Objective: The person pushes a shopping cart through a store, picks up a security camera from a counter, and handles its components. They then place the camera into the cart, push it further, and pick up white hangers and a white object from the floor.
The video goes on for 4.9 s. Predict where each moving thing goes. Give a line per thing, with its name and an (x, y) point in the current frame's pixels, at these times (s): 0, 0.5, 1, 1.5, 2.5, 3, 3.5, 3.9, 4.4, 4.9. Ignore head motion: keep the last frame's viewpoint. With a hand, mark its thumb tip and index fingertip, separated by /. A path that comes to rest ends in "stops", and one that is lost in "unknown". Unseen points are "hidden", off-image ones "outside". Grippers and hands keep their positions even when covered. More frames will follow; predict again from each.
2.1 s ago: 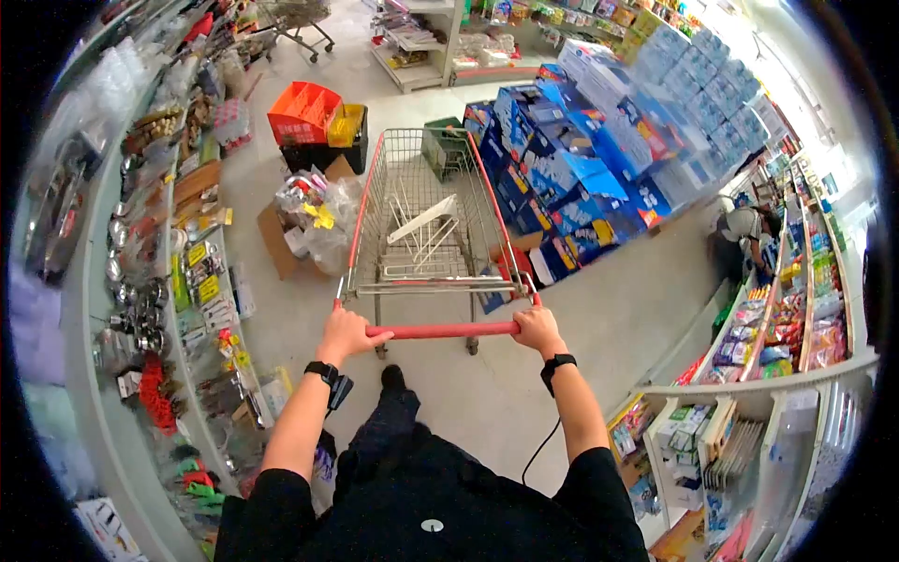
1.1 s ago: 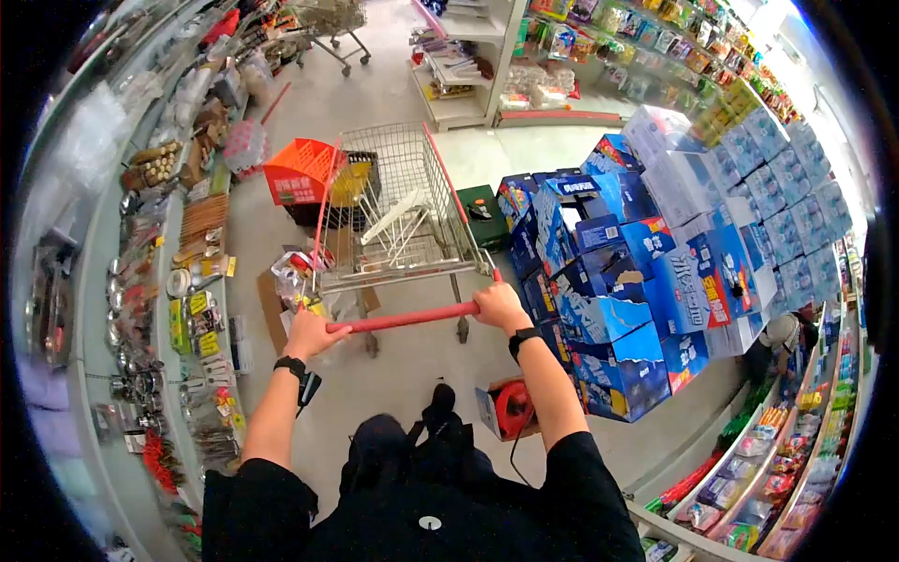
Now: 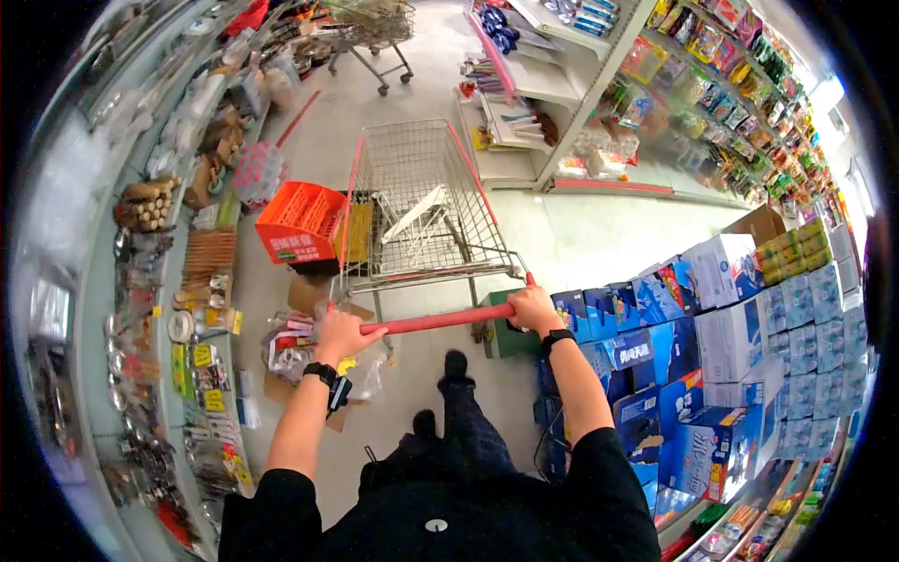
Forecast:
shopping cart with red handle: (420, 225) (426, 129) (405, 79) (387, 48) (334, 26) (319, 27) (310, 48) (306, 50) (310, 40) (309, 29)
long flat white shelf bracket: (413, 214) (413, 214) (413, 214) (413, 214) (413, 214) (413, 214) (413, 214) (317, 79) (331, 27) outside
left hand: (383, 333)/(356, 333) (385, 209)/(361, 215) (397, 132)/(374, 146) (383, 83)/(365, 94) (339, 45)/(327, 55) (333, 33)/(322, 44) (333, 34)/(324, 42) (320, 35)/(316, 41) (331, 30)/(321, 38) (328, 26)/(319, 33)
right hand: (513, 314)/(516, 308) (494, 203)/(501, 197) (485, 123)/(489, 121) (455, 74)/(456, 73) (391, 29)/(391, 26) (332, 2)/(331, 2) (307, 59)/(304, 61) (309, 68)/(307, 69) (296, 24)/(295, 23) outside

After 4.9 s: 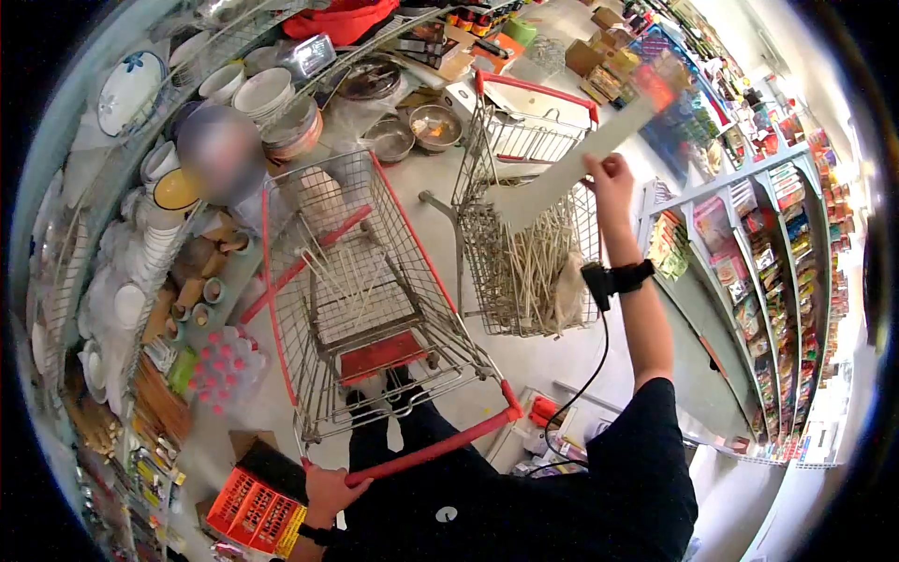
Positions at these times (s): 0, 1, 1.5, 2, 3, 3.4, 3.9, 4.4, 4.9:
shopping cart with red handle: (361, 302) (355, 301) (349, 295) (353, 297) (359, 290) (370, 290) (378, 287) (371, 291) (360, 279)
long flat white shelf bracket: (580, 160) (533, 194) stops
white wire display hook: (323, 270) (323, 270) (323, 270) (328, 273) (342, 261) (417, 236) (557, 277) hidden hidden
left hand: (369, 482)/(341, 484) (370, 482)/(342, 483) (369, 492)/(349, 488) (366, 492)/(351, 492) (368, 474)/(340, 474) (369, 467)/(340, 468) stops
right hand: (587, 157)/(592, 157) (380, 242)/(381, 236) (341, 296)/(353, 286) (332, 280)/(336, 274) (344, 265)/(346, 264) (423, 229)/(424, 236) (577, 258)/(583, 260) (539, 258)/(547, 246) (359, 281)/(363, 277)

